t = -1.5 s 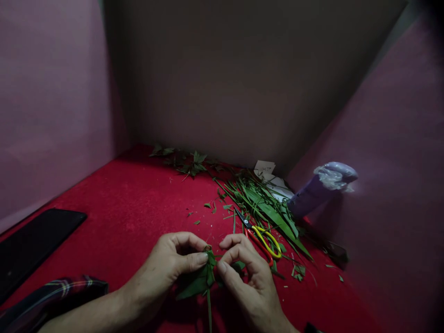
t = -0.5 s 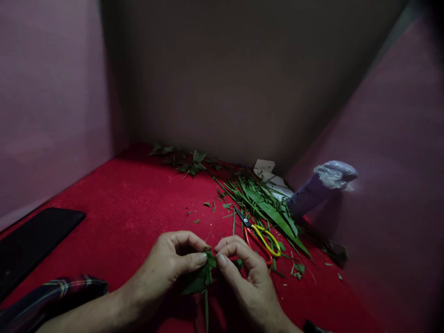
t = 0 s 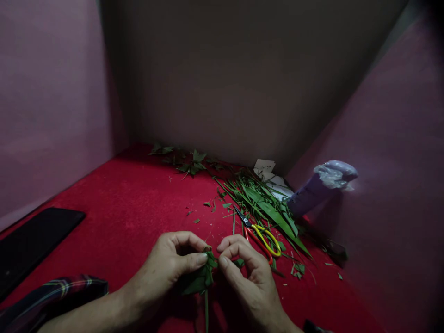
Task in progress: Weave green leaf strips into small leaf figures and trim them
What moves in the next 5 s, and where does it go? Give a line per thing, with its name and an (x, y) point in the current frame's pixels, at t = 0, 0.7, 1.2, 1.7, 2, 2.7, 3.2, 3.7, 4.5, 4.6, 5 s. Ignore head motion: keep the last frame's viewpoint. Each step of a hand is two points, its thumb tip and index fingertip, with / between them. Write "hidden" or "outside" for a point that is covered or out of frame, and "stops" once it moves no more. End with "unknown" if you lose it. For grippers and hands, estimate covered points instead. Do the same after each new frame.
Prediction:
woven green leaf figure: (204, 275) (204, 274) (202, 276) (203, 280) (203, 280) (201, 275) (199, 263) stops
left hand: (213, 256)/(207, 253) (214, 257)/(207, 254) (214, 256)/(207, 253) (217, 263)/(213, 257) (218, 263)/(212, 257) (215, 253)/(207, 250) (207, 239)/(200, 238) (207, 239)/(200, 237) (203, 236)/(198, 234) (204, 235)/(198, 233) (204, 237)/(200, 229)
right hand: (224, 258)/(224, 269) (225, 258)/(225, 270) (219, 258)/(218, 261) (219, 257)/(220, 269) (220, 258)/(221, 269) (233, 259)/(226, 255) (208, 272)/(209, 282) (210, 266)/(214, 283) (209, 262)/(212, 274) stops

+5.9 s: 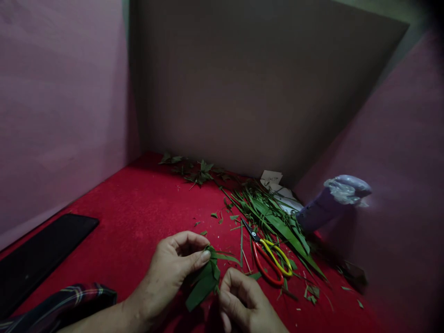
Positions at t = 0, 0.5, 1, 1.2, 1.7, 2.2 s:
left hand: (216, 252)/(208, 248) (216, 252)/(209, 241) (222, 255)/(211, 261) (222, 260)/(210, 261) stops

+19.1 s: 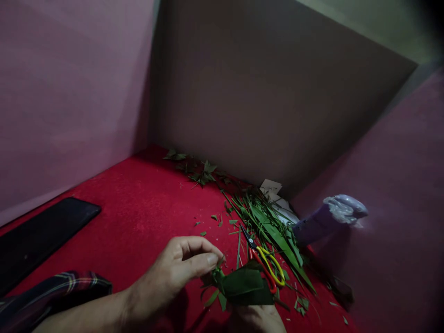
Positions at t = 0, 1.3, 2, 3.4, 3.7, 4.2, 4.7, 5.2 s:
woven green leaf figure: (241, 286) (242, 286) (241, 286) (242, 282) (243, 281) (243, 284) (243, 282) (230, 294)
left hand: (222, 257)/(224, 266) (228, 279)/(227, 278) (229, 282)/(229, 276) (229, 282)/(229, 263) (228, 286)/(233, 272) (223, 273)/(227, 281) (219, 258)/(215, 249) (224, 265)/(226, 252)
right hand: (237, 298)/(234, 290) (238, 311)/(230, 300) (241, 311)/(229, 305) (240, 305)/(231, 299) (239, 303)/(230, 286) (237, 308)/(232, 292) (235, 281)/(229, 289) (228, 307)/(219, 280)

